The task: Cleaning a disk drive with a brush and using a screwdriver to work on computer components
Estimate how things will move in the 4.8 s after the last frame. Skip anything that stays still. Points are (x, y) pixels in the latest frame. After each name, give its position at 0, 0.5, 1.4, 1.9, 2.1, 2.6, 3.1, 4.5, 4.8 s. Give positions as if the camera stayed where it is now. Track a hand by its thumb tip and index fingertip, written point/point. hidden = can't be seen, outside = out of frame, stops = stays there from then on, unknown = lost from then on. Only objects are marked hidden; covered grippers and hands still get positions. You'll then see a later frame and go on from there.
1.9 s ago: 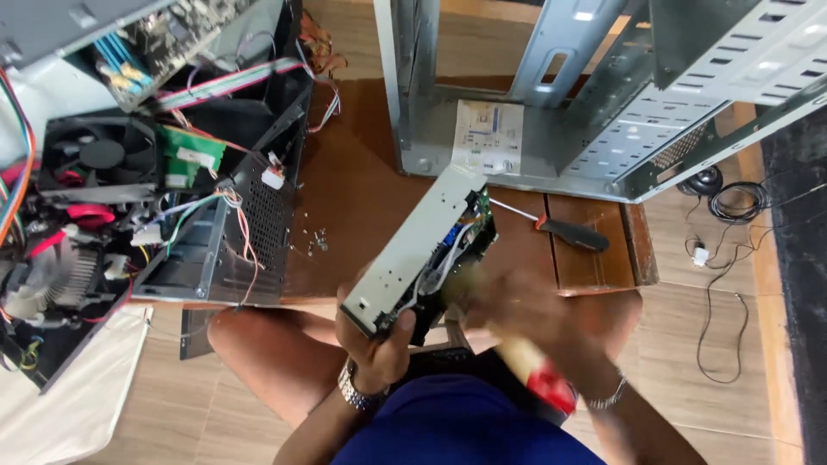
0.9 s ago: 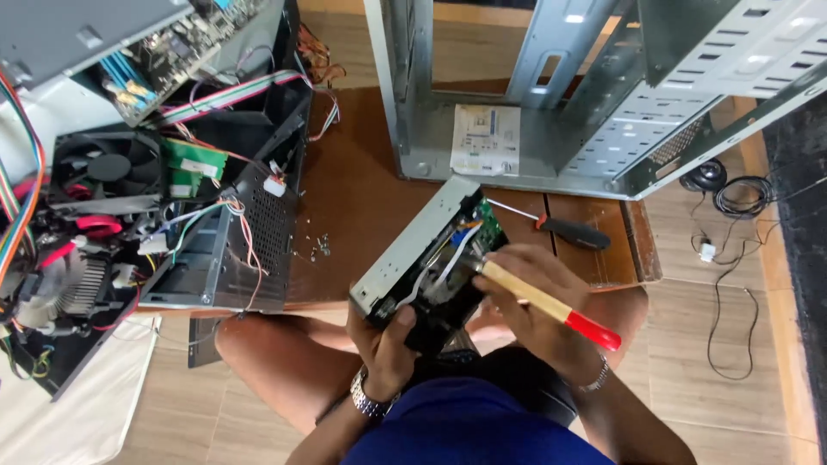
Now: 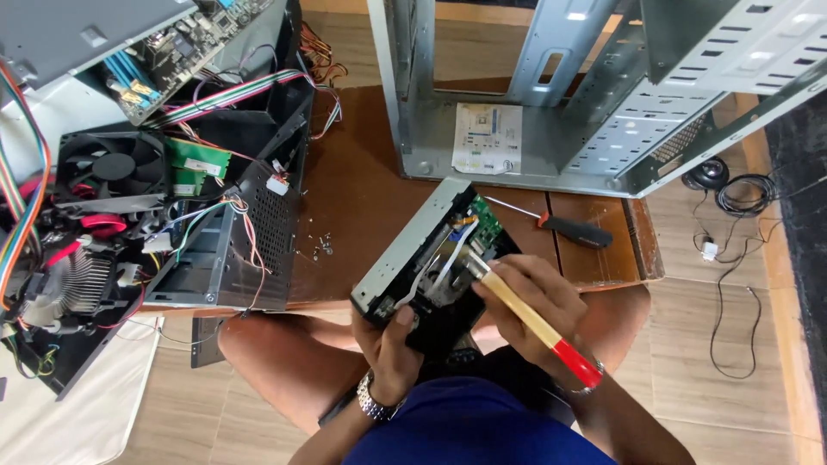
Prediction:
open optical disk drive: (433, 265) (414, 262) (392, 257) (446, 253) (451, 252) (453, 254) (454, 258) (446, 260) (446, 266)
wooden paintbrush with red tip: (523, 314) (589, 239) (516, 228) (540, 204) stops
left hand: (406, 307)/(380, 278) (371, 272)/(373, 272) (335, 267)/(346, 259) (401, 289)/(387, 252) (404, 289)/(390, 255) (406, 299)/(389, 272) (412, 305)/(392, 270) (433, 322)/(406, 314) (426, 326)/(398, 312)
right hand: (478, 305)/(479, 286) (557, 230)/(554, 237) (508, 226)/(533, 216) (498, 242)/(504, 230) (502, 251)/(505, 240) (481, 275)/(492, 270) (513, 244)/(523, 245) (511, 254)/(518, 254) (488, 293)/(498, 277)

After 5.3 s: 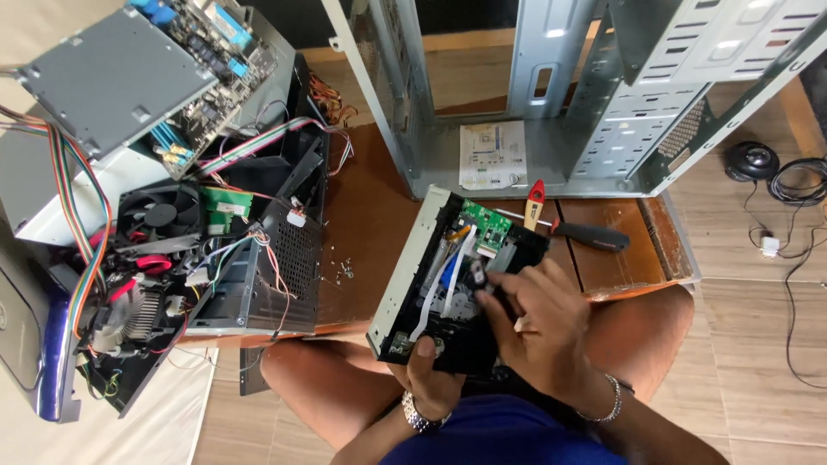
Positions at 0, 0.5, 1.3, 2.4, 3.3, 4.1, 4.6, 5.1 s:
open optical disk drive: (454, 280) (455, 276) (448, 284) (446, 265) (443, 276) (418, 272) (428, 269) (426, 265)
wooden paintbrush with red tip: (531, 214) (531, 214) (531, 214) (543, 310) (518, 358) (520, 306) (520, 303) (553, 291)
left hand: (457, 341)/(423, 341) (458, 335)/(431, 334) (444, 344)/(409, 332) (400, 309)/(386, 288) (402, 330)/(368, 298) (405, 340)/(355, 313) (400, 331)/(365, 297) (393, 319)/(361, 291)
right hand: (476, 291)/(487, 281) (488, 257)/(500, 253) (474, 297)/(479, 289) (482, 314)/(490, 292) (480, 341)/(483, 330) (466, 333)/(473, 289) (483, 295)/(470, 286) (514, 314)/(510, 297)

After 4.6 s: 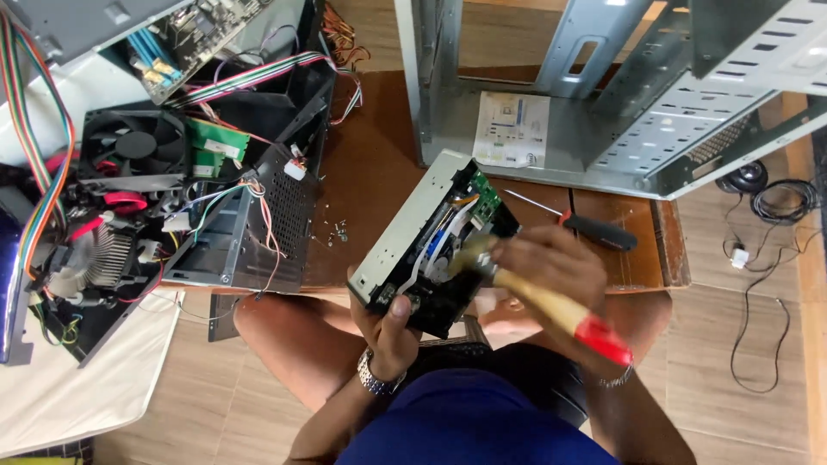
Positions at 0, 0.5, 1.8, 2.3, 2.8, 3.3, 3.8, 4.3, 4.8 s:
open optical disk drive: (433, 243) (435, 240) (480, 256) (469, 276) (464, 268) (438, 255) (439, 248) (427, 232) (448, 234)
wooden paintbrush with red tip: (540, 300) (571, 288) (554, 354) (593, 316) (642, 269) (574, 327) (532, 346) (596, 310) (541, 340)
left hand: (395, 303)/(362, 263) (393, 293)/(362, 258) (424, 316)/(419, 274) (434, 333)/(420, 279) (419, 332)/(408, 280) (382, 314)/(379, 261) (384, 309)/(370, 250) (369, 276)/(353, 242) (379, 267)/(382, 246)
right hand: (505, 286)/(488, 273) (527, 307)/(523, 289) (475, 334)/(480, 314) (519, 288)/(524, 265) (575, 256)/(592, 270) (510, 321)/(512, 280) (503, 327)/(498, 296) (534, 322)/(519, 303) (478, 338)/(468, 318)

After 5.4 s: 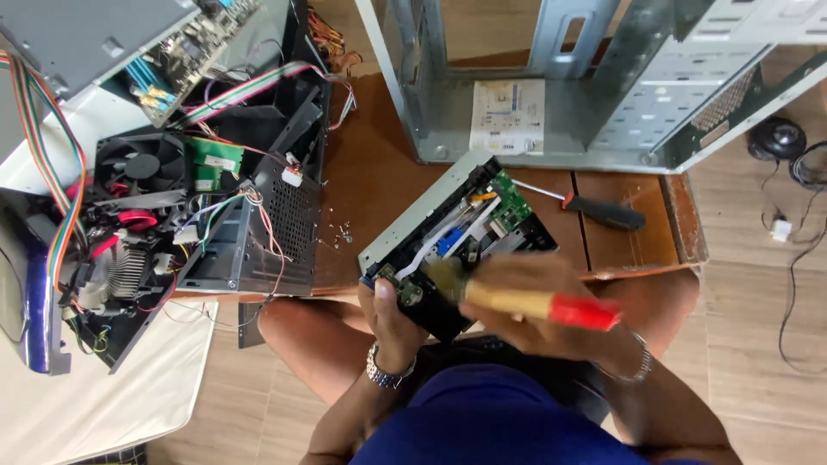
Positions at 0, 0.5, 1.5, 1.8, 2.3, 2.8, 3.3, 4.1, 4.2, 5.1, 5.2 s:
open optical disk drive: (452, 239) (452, 243) (451, 251) (437, 256) (433, 256) (447, 253) (471, 252) (450, 230) (450, 231) (441, 228) (447, 224)
wooden paintbrush with red tip: (519, 301) (541, 291) (634, 297) (565, 421) (506, 390) (597, 304) (532, 287) (589, 283) (606, 305) (558, 249) (490, 331)
left hand: (372, 279)/(407, 253) (389, 283)/(406, 258) (389, 273)/(406, 253) (372, 257)/(403, 238) (376, 273)/(401, 252) (399, 284)/(415, 285) (417, 277)/(435, 275) (443, 267)/(445, 244) (438, 263)/(444, 242) (431, 272)/(441, 242) (435, 284)/(441, 244)
right hand: (471, 295)/(476, 291) (467, 300)/(470, 293) (532, 308)/(537, 285) (574, 420)/(570, 418) (568, 394)/(512, 423) (541, 303)/(531, 293) (505, 270)/(512, 285) (550, 282)/(539, 247) (535, 295)/(529, 258) (487, 267)/(495, 252) (478, 279)/(487, 267)

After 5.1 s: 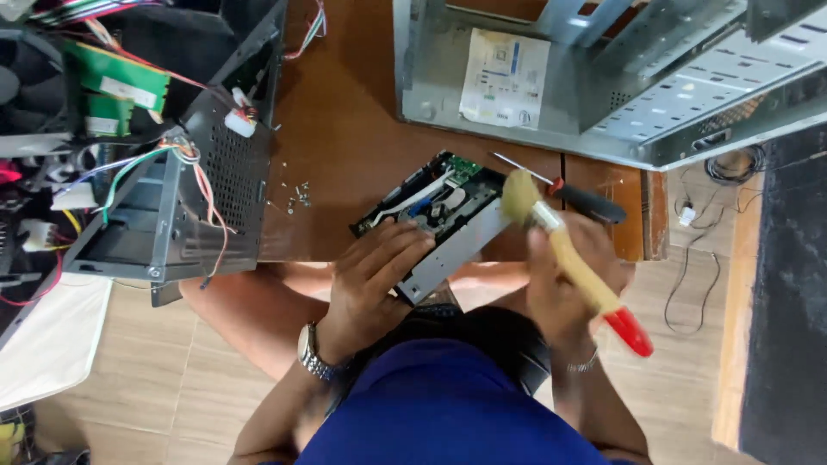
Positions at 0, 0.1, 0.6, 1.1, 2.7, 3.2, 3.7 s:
open optical disk drive: (437, 222) (446, 220) (447, 239) (477, 269) (453, 217) (465, 219) (465, 224)
wooden paintbrush with red tip: (574, 265) (487, 348) (622, 244) (592, 230) (600, 271) (565, 311) (530, 354)
left hand: (421, 274)/(436, 240) (428, 292)/(436, 243) (438, 286)/(435, 254) (455, 311)/(455, 268) (477, 269)/(472, 227) (462, 257)/(483, 232) (448, 266)/(483, 245)
right hand: (488, 275)/(498, 258) (475, 287)/(486, 273) (578, 219)/(583, 223) (598, 224)/(579, 199) (541, 262)/(556, 267) (555, 240)/(560, 241) (492, 288)/(523, 306)

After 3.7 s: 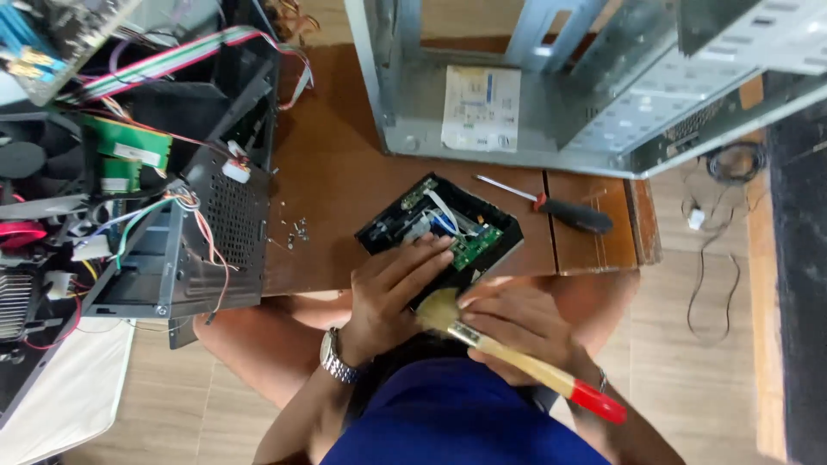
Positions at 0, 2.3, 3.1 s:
open optical disk drive: (441, 238) (406, 263) (456, 270)
wooden paintbrush with red tip: (519, 358) (553, 256) (560, 209)
left hand: (429, 279)/(458, 255) (410, 314)/(387, 285) (421, 332)/(428, 300)
right hand: (479, 296)/(508, 311) (516, 250)/(519, 236) (590, 213)/(544, 185)

